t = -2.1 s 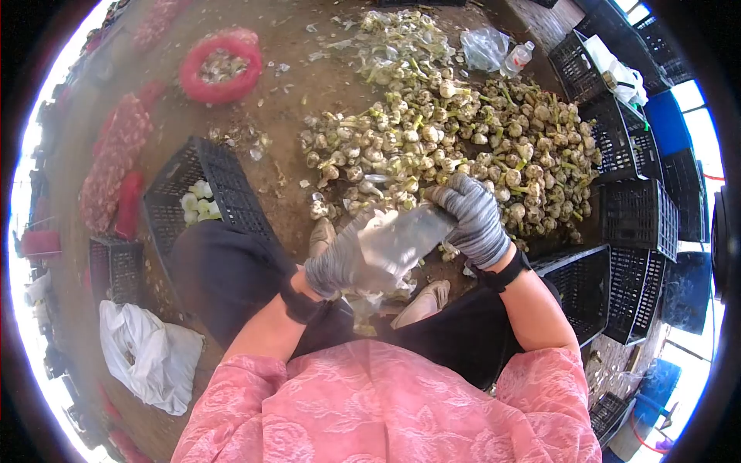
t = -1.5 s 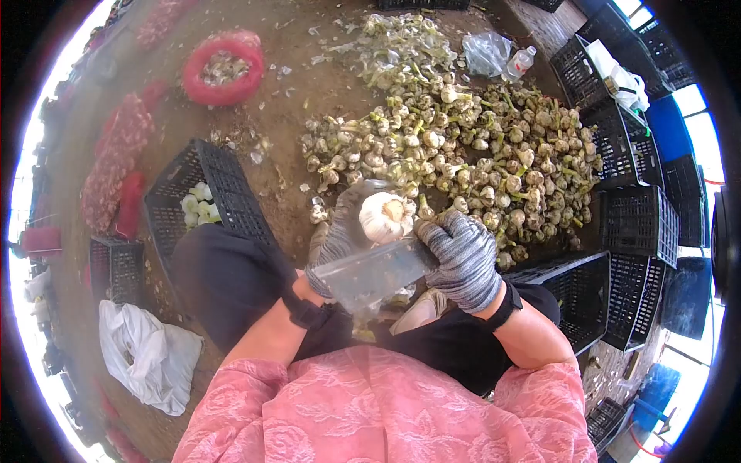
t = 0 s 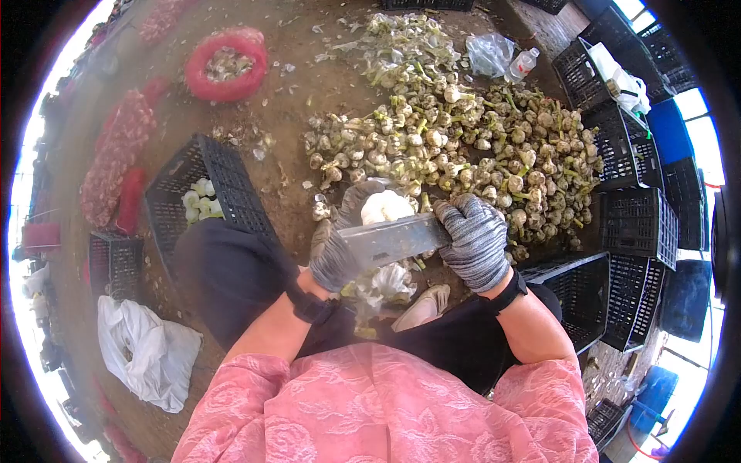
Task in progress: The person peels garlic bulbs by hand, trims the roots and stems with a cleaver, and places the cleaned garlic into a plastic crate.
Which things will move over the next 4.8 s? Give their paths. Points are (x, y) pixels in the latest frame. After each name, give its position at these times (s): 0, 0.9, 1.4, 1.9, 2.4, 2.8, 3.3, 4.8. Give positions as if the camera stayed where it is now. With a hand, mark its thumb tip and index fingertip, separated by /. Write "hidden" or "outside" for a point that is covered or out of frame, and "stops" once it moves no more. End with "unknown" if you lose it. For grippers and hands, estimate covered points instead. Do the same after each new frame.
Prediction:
cleaver with wooden handle: (405, 237) (447, 196) (520, 178) (522, 188) (512, 194) stops
garlic bulb with stem: (386, 211) (363, 212) (317, 177) hidden hidden hidden hidden hidden
garlic bulb with stem: hidden hidden hidden hidden hidden hidden (405, 186) (383, 178)
left hand: (396, 241)/(382, 186) (337, 199)/(358, 188) (281, 170)/(322, 161) (154, 168)/(173, 148) (233, 126)/(250, 115) (239, 129)/(258, 122) (406, 219)/(402, 161) (388, 198)/(372, 151)
right hand: (440, 229)/(442, 211) (473, 205)/(476, 189) (512, 197)/(525, 189) (531, 198)/(531, 206) (415, 156)/(417, 152) (424, 170)/(425, 165) (446, 195)/(428, 182) (418, 195)/(413, 177)

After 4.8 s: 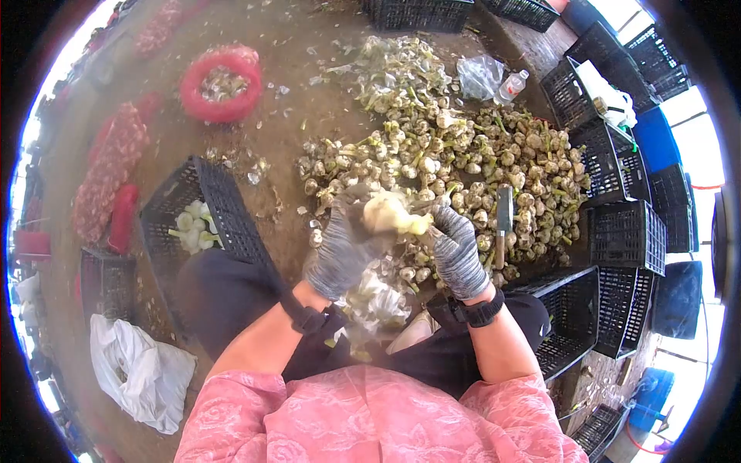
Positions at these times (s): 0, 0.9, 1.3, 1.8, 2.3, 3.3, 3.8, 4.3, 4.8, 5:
garlic bulb with stem: (388, 214) (380, 236) (364, 238) (371, 227) (387, 245) (358, 230) (373, 228) (373, 228) (171, 207) (137, 225)
left hand: (394, 235)/(377, 188) (381, 246)/(388, 205) (348, 245)/(375, 199) (389, 257)/(374, 194) (403, 266)/(393, 212) (346, 211)/(376, 207) (360, 215)/(384, 206) (364, 216)/(380, 206) (162, 201)/(169, 191) (126, 216)/(132, 208)
right hand: (420, 230)/(415, 213) (423, 256)/(417, 239) (451, 229)/(448, 205) (400, 261)/(403, 232) (430, 226)/(433, 217) (399, 244)/(390, 232) (400, 235)/(396, 229) (408, 233)/(403, 222) (390, 277)/(390, 264) (394, 289)/(395, 278)

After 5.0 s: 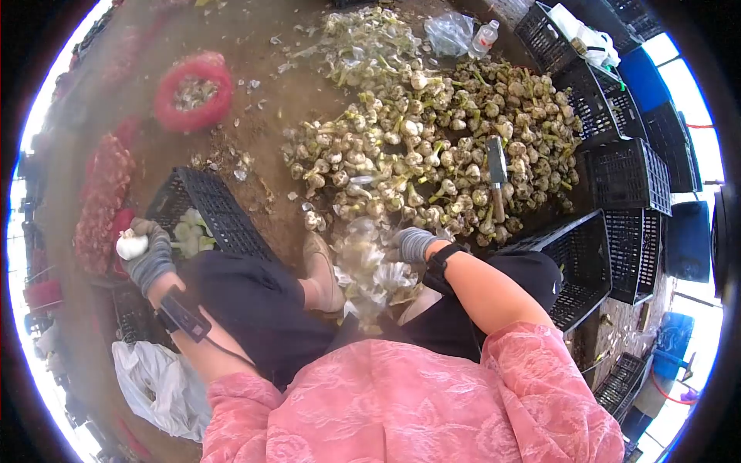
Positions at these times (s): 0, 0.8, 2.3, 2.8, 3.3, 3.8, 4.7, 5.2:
garlic bulb with stem: hidden hidden (409, 175) (389, 183) (376, 179) (375, 177) (371, 175) (363, 171)
left hand: (120, 240)/(124, 231) (200, 127)/(213, 119) (429, 211)/(405, 153) (405, 218)/(383, 152) (397, 217)/(366, 150) (365, 182)/(378, 155) (367, 189)/(367, 150) (364, 195)/(356, 143)
right hand: (393, 258)/(393, 246) (377, 185)/(380, 173) (426, 180)/(432, 156) (416, 194)/(416, 164) (404, 193)/(401, 169) (407, 193)/(399, 175) (431, 175)/(421, 157) (392, 242)/(384, 197)

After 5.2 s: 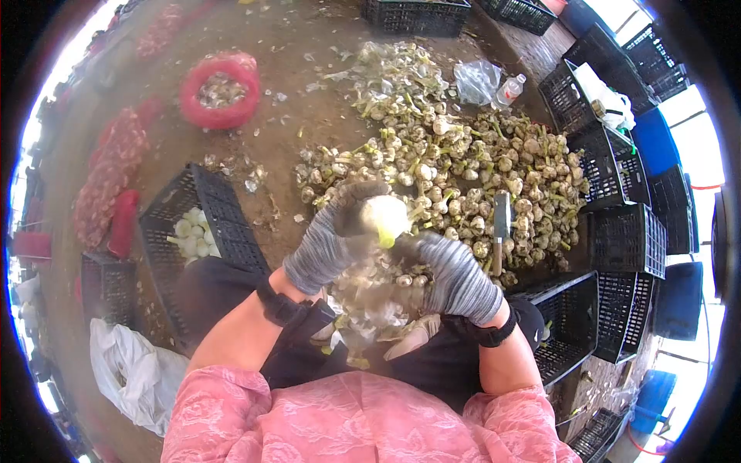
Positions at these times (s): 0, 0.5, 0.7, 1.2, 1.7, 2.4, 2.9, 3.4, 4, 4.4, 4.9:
garlic bulb with stem: (384, 218) (400, 230) (404, 246) (406, 257) (413, 219) (406, 231) (421, 214) (413, 222) (440, 173) hidden hidden
left hand: (383, 241)/(381, 187) (405, 264)/(395, 202) (403, 267)/(406, 209) (399, 282)/(409, 223) (399, 247)/(396, 211) (393, 241)/(388, 237) (373, 232)/(365, 222) (395, 323)/(400, 305) (355, 354)/(365, 344) (370, 332)/(380, 324) (397, 271)/(403, 235)
right hand: (399, 288)/(398, 244) (426, 241)/(429, 231) (451, 220)/(452, 213) (449, 227)/(450, 213) (419, 255)/(420, 242) (400, 261)/(402, 255) (450, 220)/(450, 212) (434, 217)/(430, 209) (467, 175)/(466, 169) (508, 252)/(514, 239) (441, 225)/(441, 219)

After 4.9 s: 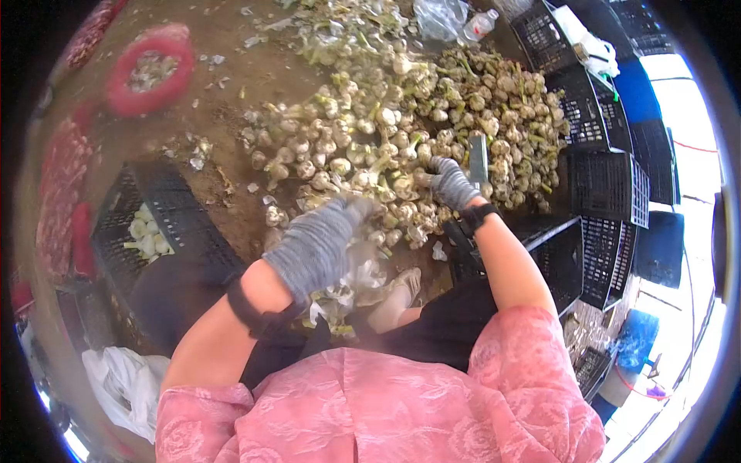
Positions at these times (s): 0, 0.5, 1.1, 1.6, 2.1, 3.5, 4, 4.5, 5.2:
garlic bulb with stem: (424, 179) (369, 235) (363, 225) (266, 241) (266, 293) (312, 295) (338, 251) (363, 270) (329, 239)
left hand: (369, 251)/(371, 205) (395, 266)/(376, 201) (389, 272)/(368, 193) (231, 246)/(290, 199) (275, 370)/(285, 239) (326, 339)/(355, 225) (352, 306)/(335, 188) (366, 317)/(374, 221) (300, 239)/(341, 190)
right hand: (413, 178)/(412, 170) (376, 234)/(379, 197) (393, 235)/(386, 191) (333, 349)/(319, 307) (289, 322)/(310, 243) (509, 225)/(465, 162) (380, 279)/(388, 241) (419, 231)/(427, 218) (399, 242)/(394, 214)

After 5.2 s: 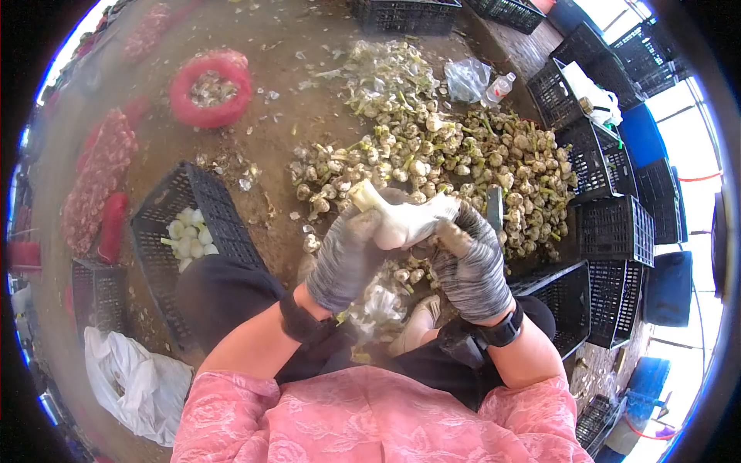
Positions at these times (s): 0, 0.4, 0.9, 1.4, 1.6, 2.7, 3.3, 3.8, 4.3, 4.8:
garlic bulb with stem: (390, 225) (375, 215) (415, 258) hidden hidden hidden hidden hidden hidden hidden
large garlic bulb with stem: hidden hidden hidden hidden (427, 249) (411, 210) (387, 202) (389, 201) (394, 217) (409, 272)
left hand: (375, 216)/(397, 198) (340, 206)/(377, 188) (428, 271)/(432, 218) (350, 175)/(371, 181) (346, 170)/(362, 188) (415, 238)/(402, 181) (403, 244)/(376, 173) (372, 195)/(408, 183) (379, 227)/(389, 184) (379, 302)/(411, 208)
right hand: (438, 228)/(435, 212) (460, 212)/(445, 204) (418, 273)/(419, 228) (486, 260)/(484, 250) (433, 255)/(429, 244) (445, 200)/(436, 181) (419, 204)/(418, 187) (434, 206)/(430, 178) (457, 200)/(444, 178) (479, 184)/(475, 166)

